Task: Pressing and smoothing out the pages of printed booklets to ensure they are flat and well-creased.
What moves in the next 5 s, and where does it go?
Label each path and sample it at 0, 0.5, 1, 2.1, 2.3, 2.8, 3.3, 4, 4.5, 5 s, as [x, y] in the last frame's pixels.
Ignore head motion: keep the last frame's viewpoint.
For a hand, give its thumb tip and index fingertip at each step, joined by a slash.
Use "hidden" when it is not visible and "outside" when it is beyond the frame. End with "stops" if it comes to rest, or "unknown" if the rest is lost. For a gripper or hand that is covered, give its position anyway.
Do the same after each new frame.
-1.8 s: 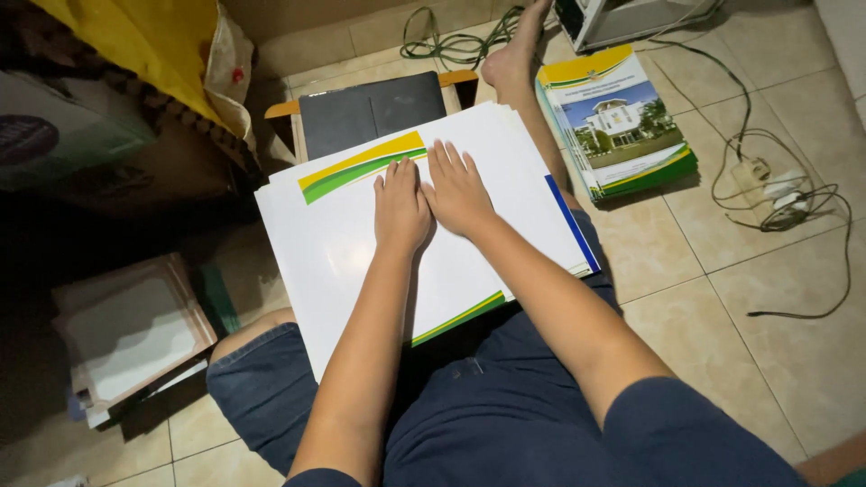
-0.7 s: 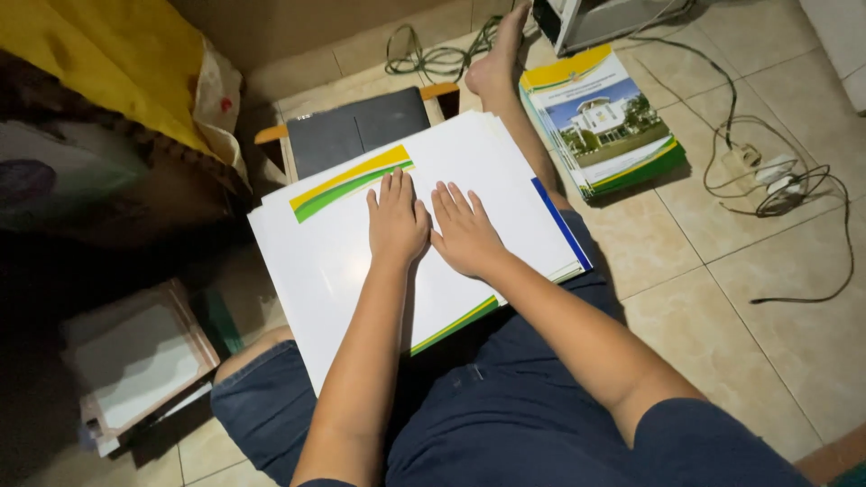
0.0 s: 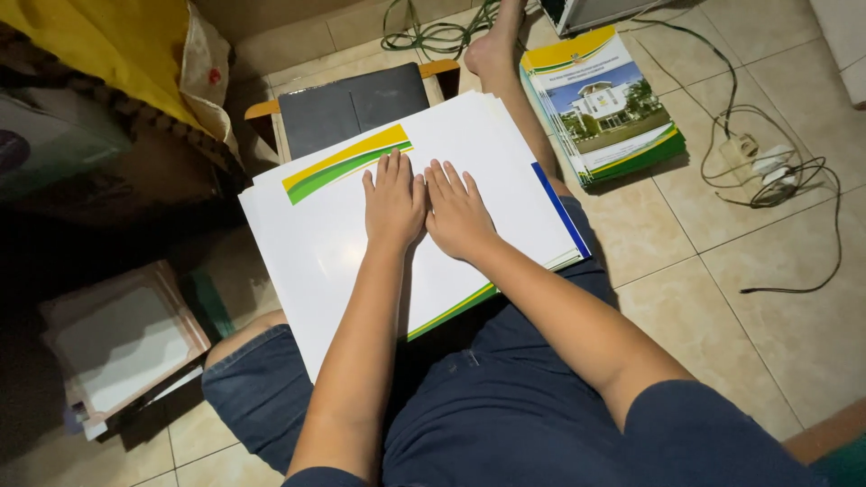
left hand: [420, 176]/[405, 157] [419, 175]/[406, 159] [418, 174]/[406, 160] [418, 175]/[407, 161] [416, 173]/[406, 160] [432, 164]/[408, 139] [414, 180]/[400, 154] stops
right hand: [431, 207]/[428, 174] [427, 202]/[425, 170] [418, 179]/[412, 148] [424, 184]/[415, 154] [412, 171]/[410, 142] [456, 258]/[457, 222] [440, 217]/[439, 182] [431, 229]/[434, 194] [413, 177]/[403, 149] [423, 179]/[406, 147]

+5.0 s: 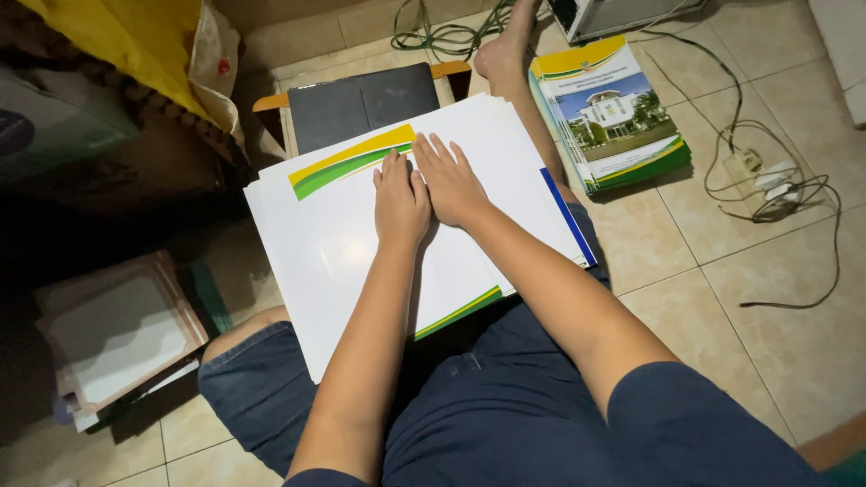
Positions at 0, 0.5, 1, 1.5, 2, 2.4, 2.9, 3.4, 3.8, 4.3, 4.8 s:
left hand: [416, 173]/[405, 158] [415, 172]/[404, 158] [413, 171]/[404, 157] [414, 170]/[404, 158] [414, 171]/[405, 159] [413, 171]/[404, 158] [429, 152]/[419, 125] [429, 169]/[419, 141] [428, 175]/[419, 149] [417, 186]/[409, 151] [417, 178]/[406, 149]
right hand: [429, 178]/[414, 145] [436, 199]/[429, 164] [431, 188]/[426, 152] [423, 171]/[418, 136] [430, 186]/[423, 150] [425, 179]/[419, 144] [451, 253]/[458, 213] [451, 252]/[458, 213] [443, 238]/[449, 201] [454, 246]/[457, 210] [475, 242]/[477, 221]

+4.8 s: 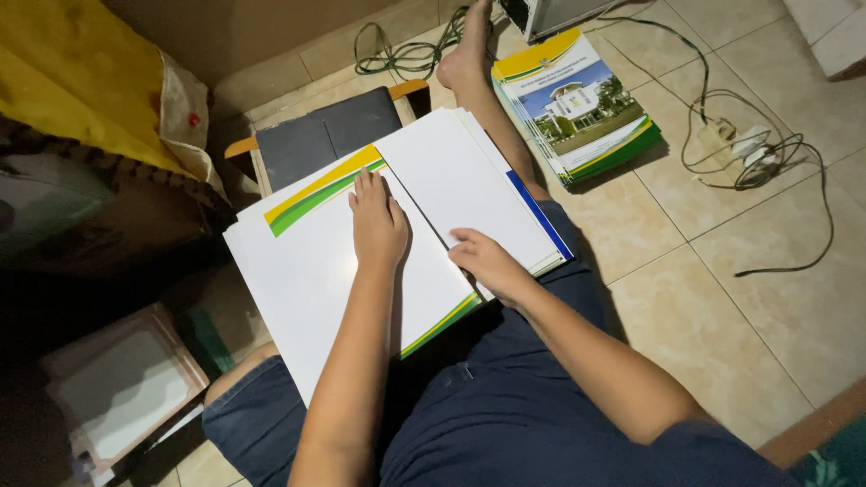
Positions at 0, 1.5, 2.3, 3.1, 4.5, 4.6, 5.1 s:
printed folder with green and yellow trim: [355, 265] [454, 179] [578, 98] [568, 106] stops
printed folder sheet with white inside: [464, 187] [464, 187] [464, 187] [395, 240] [333, 271] stops
left hand: [389, 201]/[376, 174] [456, 230]/[457, 268] [388, 202]/[395, 199] [390, 204]/[398, 201] [382, 204]/[406, 205] stops
right hand: [451, 256]/[453, 234] [537, 254]/[531, 236] [593, 150]/[598, 143] [521, 210]/[519, 202] [436, 288]/[429, 261] stops

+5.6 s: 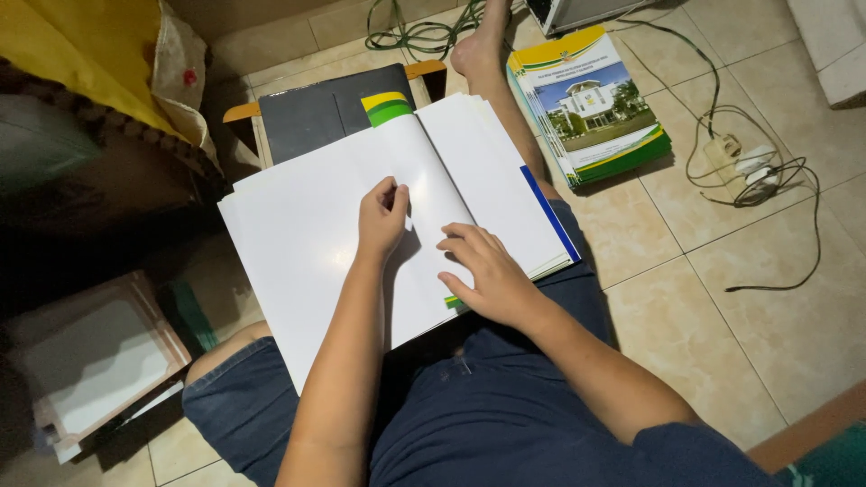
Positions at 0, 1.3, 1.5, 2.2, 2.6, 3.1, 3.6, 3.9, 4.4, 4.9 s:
printed folder sheet with white inside: [355, 246] [350, 248] [351, 248] [356, 245] [386, 228] [398, 227] [386, 239] stops
left hand: [401, 188]/[403, 206] [408, 182]/[408, 191] [409, 183]/[407, 191] [413, 185]/[413, 192] [393, 179]/[410, 195] [378, 214]/[402, 222] [303, 229]/[269, 229] [433, 193]/[423, 170] [424, 186]/[421, 157] [421, 186]/[416, 156]
right hand: [442, 275]/[438, 250] [429, 261]/[439, 229] [431, 258]/[440, 228] [466, 234]/[459, 223] [529, 204]/[528, 211] [549, 185]/[542, 188] [449, 245]/[444, 209] [445, 242]/[446, 204] [438, 232]/[441, 192] [430, 191]/[433, 155]

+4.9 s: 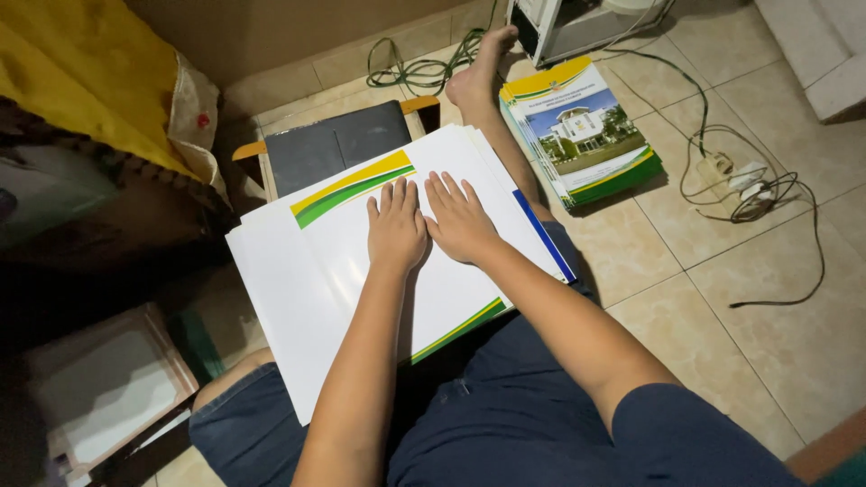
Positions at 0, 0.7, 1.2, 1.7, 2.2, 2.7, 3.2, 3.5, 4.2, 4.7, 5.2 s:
left hand: [417, 213]/[412, 185] [415, 210]/[408, 185] [415, 213]/[409, 184] [413, 213]/[406, 184] [414, 212]/[406, 184] [414, 213]/[406, 184] [412, 212]/[403, 182] [413, 211]/[404, 183] [412, 211]/[404, 181] [440, 194]/[413, 165] [423, 206]/[413, 178]
right hand: [425, 218]/[427, 184] [414, 207]/[414, 174] [423, 216]/[419, 185] [439, 250]/[434, 218] [412, 192]/[401, 164] [417, 206]/[412, 177] [441, 249]/[442, 217] [415, 205]/[417, 174] [431, 223]/[435, 192] [456, 262]/[458, 229] [450, 247]/[452, 213]

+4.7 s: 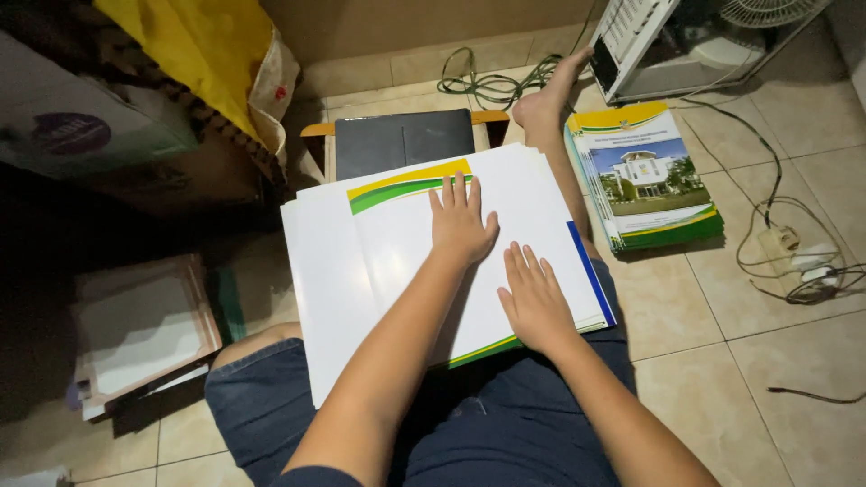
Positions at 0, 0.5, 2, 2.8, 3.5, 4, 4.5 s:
left hand: [495, 215]/[473, 182] [476, 224]/[471, 195] [465, 218]/[458, 193] stops
right hand: [499, 287]/[507, 253] [497, 270]/[504, 236] [484, 275]/[490, 242] [487, 291]/[493, 256] [479, 254]/[484, 223] [462, 201]/[470, 173] [480, 264]/[485, 232]

